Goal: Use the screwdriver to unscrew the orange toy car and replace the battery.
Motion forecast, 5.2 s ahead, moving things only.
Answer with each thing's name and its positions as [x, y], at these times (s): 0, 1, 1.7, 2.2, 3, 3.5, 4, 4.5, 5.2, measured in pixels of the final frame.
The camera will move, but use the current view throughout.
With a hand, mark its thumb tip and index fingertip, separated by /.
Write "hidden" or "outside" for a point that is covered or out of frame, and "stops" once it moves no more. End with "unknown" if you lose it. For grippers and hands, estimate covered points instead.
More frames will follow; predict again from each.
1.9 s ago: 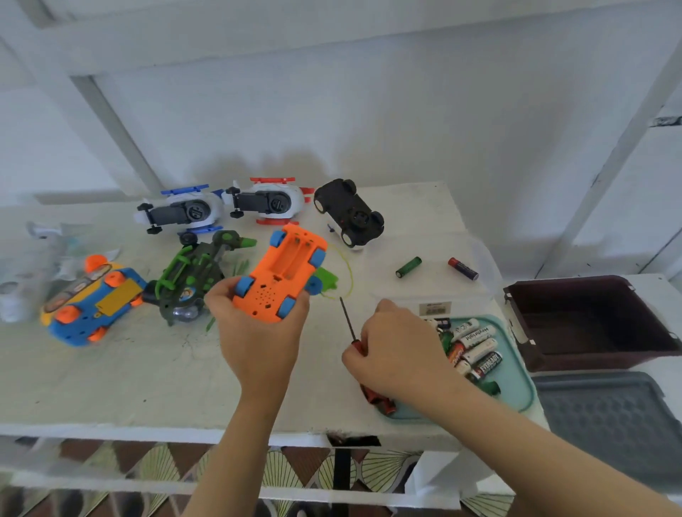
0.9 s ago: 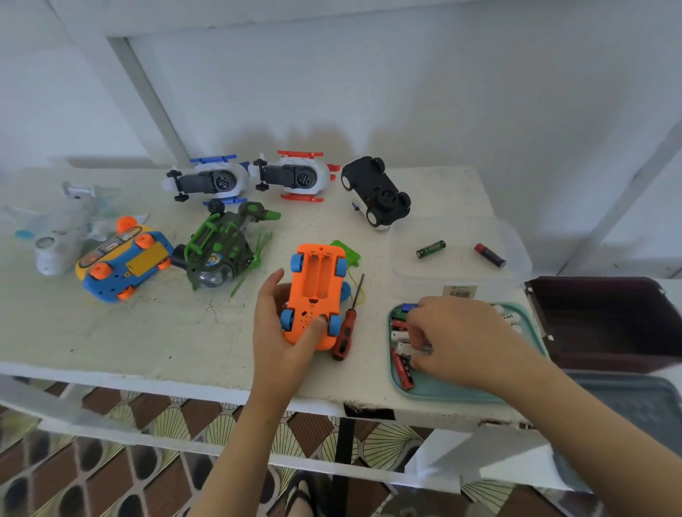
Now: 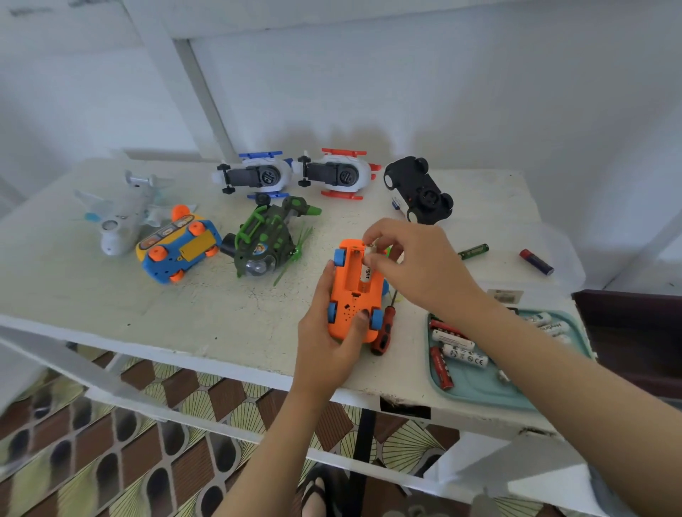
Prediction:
orange toy car: [357, 289] [357, 290] [358, 289] [358, 290] [354, 290] [351, 288] [315, 278] [301, 271] [313, 263]
white battery: [367, 265] [365, 271] [366, 272] [365, 272] [361, 267] [358, 265] [321, 261] [309, 255] hidden
red battery: [441, 367] [441, 367] [441, 370] [392, 287] [350, 268] [346, 267] [307, 260] [293, 252] hidden
green battery cover: [392, 252] [392, 252] [392, 252] [392, 252] [392, 252] [392, 252] [392, 252] [367, 238] [298, 237]
left hand: [364, 306]/[332, 262] [364, 308]/[332, 262] [362, 310]/[334, 265] [359, 310]/[333, 266] [361, 311]/[330, 265] [366, 314]/[325, 263] [339, 314]/[299, 254] [325, 307]/[291, 252] [321, 287]/[287, 234]
right hand: [367, 251]/[363, 243] [381, 262]/[369, 254] [433, 367]/[425, 343] [391, 279]/[388, 269] [343, 278]/[353, 225] [345, 277]/[356, 236] [383, 222]/[377, 215] [378, 236]/[389, 247] [311, 246]/[323, 233]

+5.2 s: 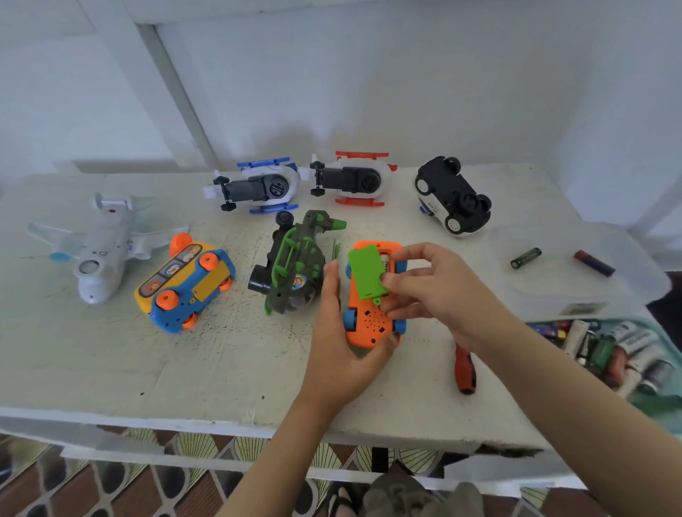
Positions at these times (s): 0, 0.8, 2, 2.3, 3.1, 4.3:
left hand: [393, 325]/[335, 262] [397, 320]/[353, 258] [394, 322]/[356, 267] [395, 325]/[358, 269] [399, 322]/[363, 265] [397, 324]/[344, 265]
right hand: [378, 278]/[386, 260] [387, 269]/[415, 257] [407, 256]/[403, 256] [406, 260]/[402, 259] [380, 283]/[381, 286] [380, 304]/[398, 283]

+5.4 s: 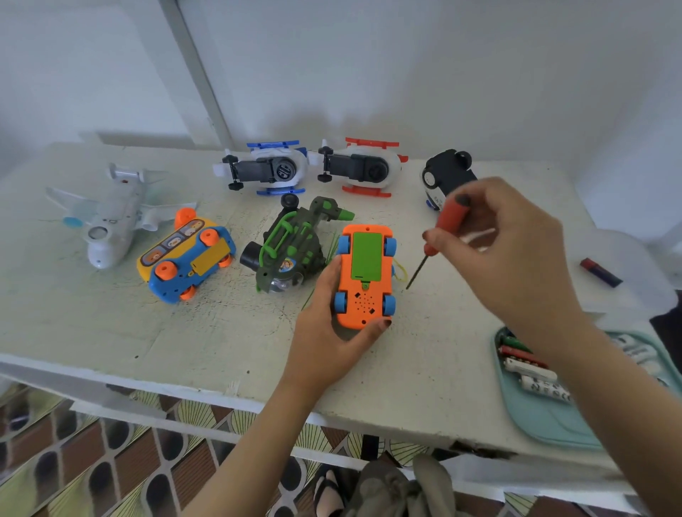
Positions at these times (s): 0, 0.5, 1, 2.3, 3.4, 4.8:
red-handled screwdriver: [439, 235] [395, 241] [389, 244] [386, 246] [386, 224] [397, 229]
right hand: [427, 229]/[442, 208] [397, 238]/[393, 196] [393, 242]/[384, 205] [392, 245]/[378, 209] [371, 206]/[352, 166] [405, 218]/[378, 159]

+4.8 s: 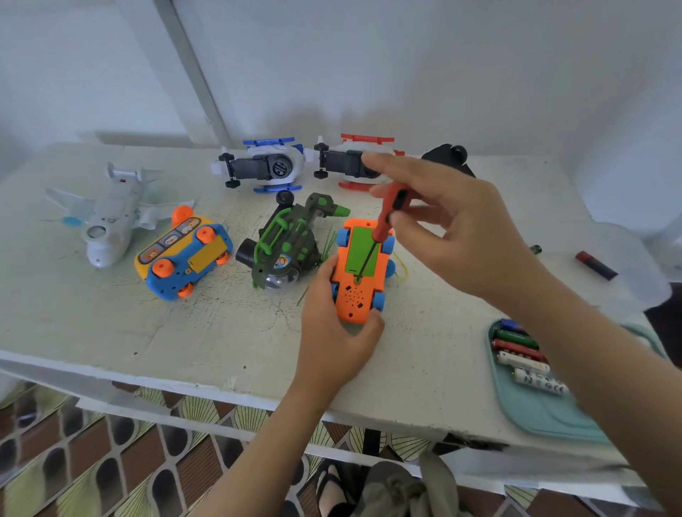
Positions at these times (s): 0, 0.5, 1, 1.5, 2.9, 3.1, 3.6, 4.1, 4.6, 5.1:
orange toy car: [360, 271] [392, 274] [403, 283] stops
red-handled screwdriver: [384, 224] [435, 230] [460, 265] [472, 263] [467, 272] [486, 280] [460, 265] [453, 248] [435, 266] [454, 253]
green battery cover: [362, 252] [399, 255] [411, 266] [411, 265] [409, 267] [409, 262] [409, 269] [412, 265] [406, 272] [408, 264]
tiny screw: [358, 280] [386, 284] [401, 294] stops
left hand: [380, 307]/[346, 256] [404, 314]/[371, 271] [419, 324]/[387, 286] [416, 323]/[386, 290] stops
right hand: [394, 213]/[366, 155] [437, 214]/[437, 165] [472, 255]/[454, 200] [500, 219]/[478, 228] [450, 240]/[487, 243] [484, 213]/[522, 250] [461, 223]/[439, 199] [448, 201]/[447, 220] [437, 205]/[417, 159] [424, 224]/[477, 224]

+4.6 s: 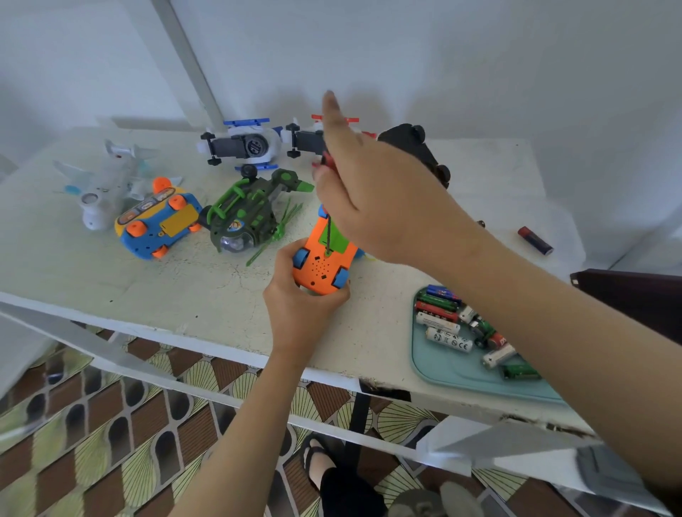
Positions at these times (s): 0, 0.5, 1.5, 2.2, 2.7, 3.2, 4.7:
red-handled screwdriver: [329, 219] [339, 205] [387, 256] [397, 257] [395, 259] [391, 272] [387, 281]
right hand: [316, 158]/[313, 121] [310, 177]/[358, 179] [386, 258]/[423, 264] [406, 239]/[403, 249] [418, 290]/[424, 279] [396, 272]/[399, 283] [376, 289]/[393, 294]

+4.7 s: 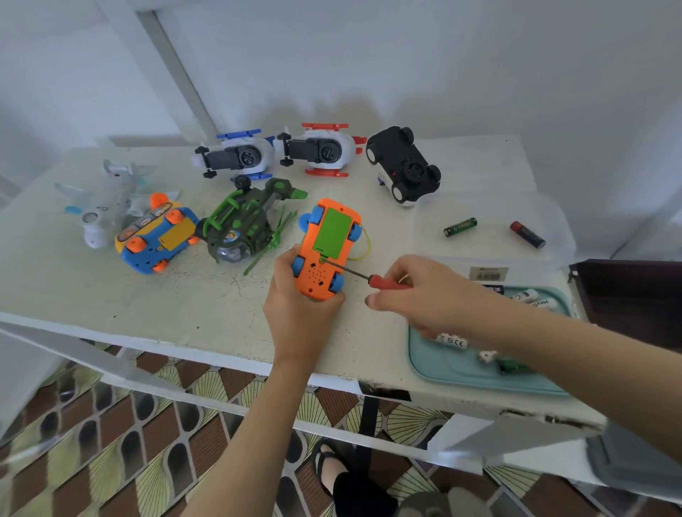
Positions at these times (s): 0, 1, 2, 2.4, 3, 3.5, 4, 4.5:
red-handled screwdriver: [379, 282] [383, 266] [375, 266] [373, 283] [383, 276] [381, 272] [380, 268] [364, 253]
right hand: [368, 291]/[386, 295] [380, 264]/[387, 282] [369, 251]/[408, 274] [372, 282]/[379, 290] [377, 269]/[414, 300] [377, 267]/[415, 292] [373, 262]/[407, 285] [396, 273]/[394, 263]

